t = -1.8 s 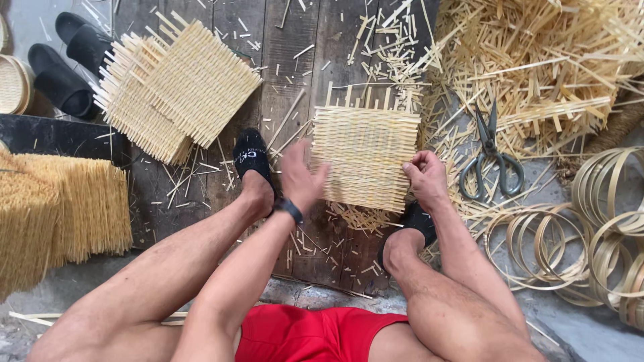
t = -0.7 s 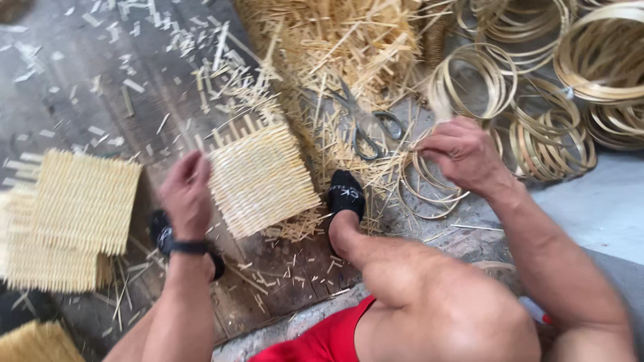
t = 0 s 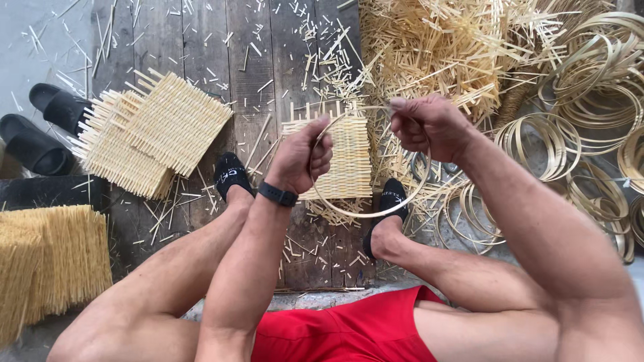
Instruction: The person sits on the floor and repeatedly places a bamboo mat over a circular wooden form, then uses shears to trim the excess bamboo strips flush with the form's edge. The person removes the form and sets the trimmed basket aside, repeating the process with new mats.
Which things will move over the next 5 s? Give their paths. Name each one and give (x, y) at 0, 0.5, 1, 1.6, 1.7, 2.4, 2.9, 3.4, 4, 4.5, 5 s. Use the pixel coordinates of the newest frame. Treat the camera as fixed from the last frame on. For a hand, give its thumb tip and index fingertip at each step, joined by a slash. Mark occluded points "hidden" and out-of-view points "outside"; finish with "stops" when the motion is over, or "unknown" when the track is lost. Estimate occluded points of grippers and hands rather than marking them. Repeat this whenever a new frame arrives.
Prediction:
woven bamboo mat: (330, 158) (330, 158) (330, 158) (330, 158) (330, 158) (330, 158) (330, 158) (334, 160) (329, 165) (344, 147) (330, 155)
thin bamboo hoop: (369, 161) (336, 143) (344, 152) (328, 165) (328, 165) (330, 166) (330, 166) (335, 170) (331, 175) (338, 150) hidden
round wooden form: hidden hidden hidden hidden hidden hidden hidden hidden hidden (325, 139) (320, 166)
left hand: (322, 118)/(318, 141) (275, 116)/(290, 132) (289, 118)/(292, 133) (292, 164)/(289, 160) (292, 165)/(289, 161) (296, 168)/(290, 164) (302, 158)/(295, 154) (327, 138)/(327, 138) (325, 138)/(324, 140) (325, 169)/(329, 155) (344, 173)/(305, 143)
right hand: (395, 103)/(399, 129) (395, 102)/(375, 118) (385, 113)/(377, 132) (361, 159)/(363, 149) (361, 158)/(363, 151) (363, 156)/(366, 152) (349, 162)/(355, 145) (315, 204)/(311, 169) (338, 136)/(339, 145) (454, 146)/(460, 153) (421, 176)/(435, 164)

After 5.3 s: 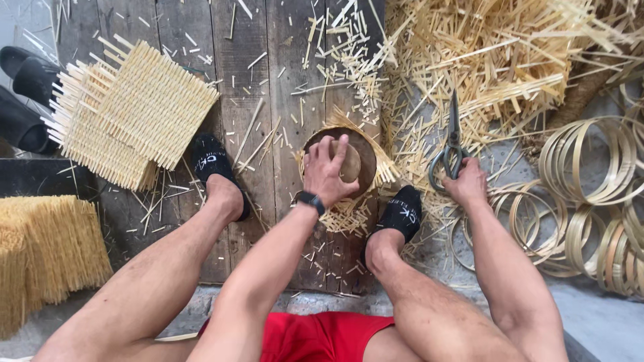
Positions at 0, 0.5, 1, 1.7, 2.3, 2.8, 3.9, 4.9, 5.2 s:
large metal shears: (453, 148) (406, 162) (399, 153) (394, 150) (393, 147) (384, 148) (397, 150) (390, 151) (402, 146)
left hand: (356, 183)/(343, 133) (366, 178)/(343, 138) (358, 190)/(355, 143) (363, 186)/(333, 140) (349, 193)/(345, 139) (365, 186)/(355, 150) (345, 199)/(349, 149) (346, 202)/(365, 164) (352, 199)/(362, 158)
right hand: (443, 179)/(465, 162) (407, 183)/(430, 168) (419, 164)/(430, 157) (413, 163)/(429, 155) (398, 163)/(420, 146) (397, 162)/(417, 147) (407, 155)/(424, 155) (405, 162)/(424, 153) (416, 165)/(431, 151)

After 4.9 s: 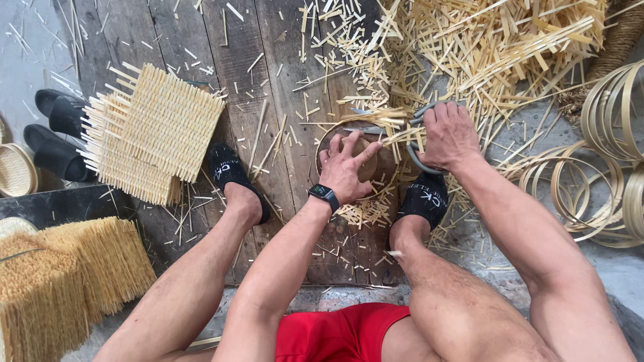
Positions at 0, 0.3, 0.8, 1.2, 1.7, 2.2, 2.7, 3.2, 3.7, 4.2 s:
woven bamboo mat: (356, 159) (357, 160) (357, 165) (358, 166) (361, 170) (359, 166) (356, 152) (356, 146) (317, 163) outside
thin bamboo hoop: (356, 160) (357, 161) (357, 165) (358, 166) (361, 170) (359, 166) (356, 152) (356, 148) (317, 163) outside
round wooden form: (356, 160) (357, 160) (357, 165) (357, 168) (359, 174) (359, 169) (355, 152) (370, 157) (377, 163) (396, 145)
large metal shears: (404, 129) (418, 122) (418, 133) (480, 99) stops
left hand: (366, 189)/(380, 146) (371, 185)/(375, 141) (354, 194)/(383, 159) (353, 142)/(339, 128) (360, 130)/(351, 127) (329, 157)/(326, 154) (340, 177)/(343, 173) (346, 173)/(339, 154) (292, 139)/(296, 153) (312, 111)/(309, 110)
right hand: (425, 138)/(445, 125) (438, 140)/(453, 123) (453, 133)/(459, 134) (465, 137)/(495, 117) (392, 153)/(399, 155) (396, 160)/(399, 158) (388, 171)/(390, 170) (379, 159)/(386, 150) (398, 176)/(388, 149) (430, 150)/(408, 139)

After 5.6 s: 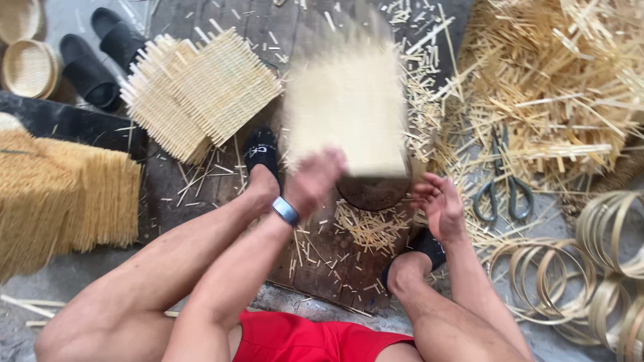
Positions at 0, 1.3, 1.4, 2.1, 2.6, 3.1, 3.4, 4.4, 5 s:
woven bamboo mat: (345, 111) (377, 184) stops
thin bamboo hoop: hidden (588, 262) (592, 266) outside (562, 277) (504, 198) (495, 180) (436, 251) (410, 186)
loose bamboo hoops: hidden (599, 267) (607, 272) outside (560, 267) (620, 291) (528, 234) stops
left hand: (323, 163)/(337, 152) (279, 150)/(272, 142) (279, 144)/(272, 136) (355, 162)/(351, 152) (506, 217)/(517, 222) (469, 182)/(482, 180) (461, 174)/(470, 159) (412, 104)/(392, 165) (362, 109)/(356, 128)
right hand: (433, 189)/(421, 179) (564, 279)/(563, 274) (584, 288)/(582, 285) outside outside (593, 306)/(589, 308) (596, 276)/(620, 263) (418, 169)/(420, 166) (503, 136)/(480, 167)

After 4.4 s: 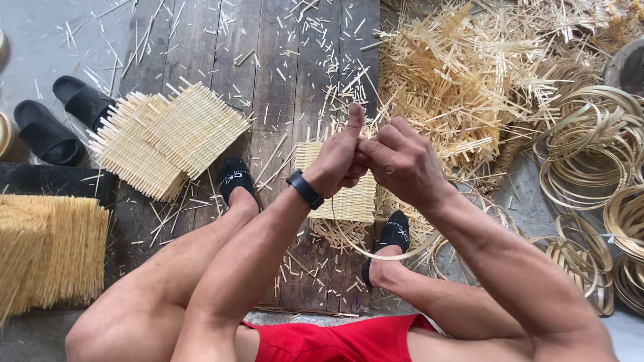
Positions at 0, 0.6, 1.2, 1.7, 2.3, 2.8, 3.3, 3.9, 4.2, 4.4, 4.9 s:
thin bamboo hoop: (387, 206) (360, 170) (355, 184) (365, 153) (337, 168) (334, 192) (334, 190) (335, 193) (340, 194) (341, 196) (337, 201)
left hand: (349, 106)/(345, 152) (316, 120)/(315, 134) (326, 138)/(321, 152) (306, 146)/(317, 166) (296, 158)/(300, 155) (301, 186)/(297, 183) (301, 186)/(297, 182) (304, 190)/(298, 187) (335, 165)/(336, 159) (334, 166)/(335, 164) (332, 166)/(331, 170)
right hand: (362, 151)/(363, 146) (410, 125)/(402, 148) (396, 140)/(401, 162) (425, 135)/(415, 161) (377, 166)/(378, 162) (366, 186)/(368, 182) (367, 183)/(369, 181) (366, 187)/(370, 182) (323, 225)/(321, 188) (320, 226)/(318, 194) (343, 167)/(343, 167)

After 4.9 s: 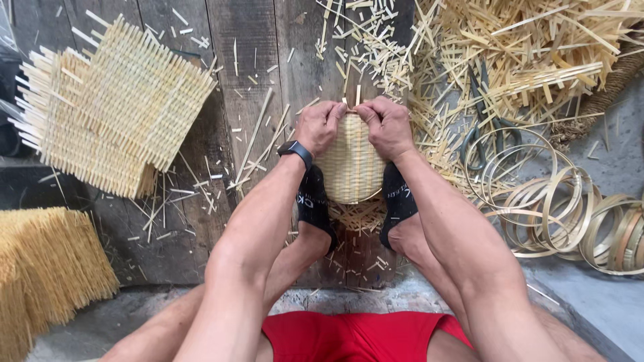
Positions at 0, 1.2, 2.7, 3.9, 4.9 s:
large metal shears: (487, 121) (472, 112) (420, 134) (409, 131) (406, 133)
left hand: (343, 106)/(342, 109) (370, 162)/(331, 125) (362, 184)/(374, 139) (366, 181)/(357, 128) (358, 185)/(381, 145)
right hand: (359, 109)/(358, 108) (472, 150)/(493, 133) (436, 140)/(449, 136) (426, 139)/(443, 137) (426, 147)/(442, 135)

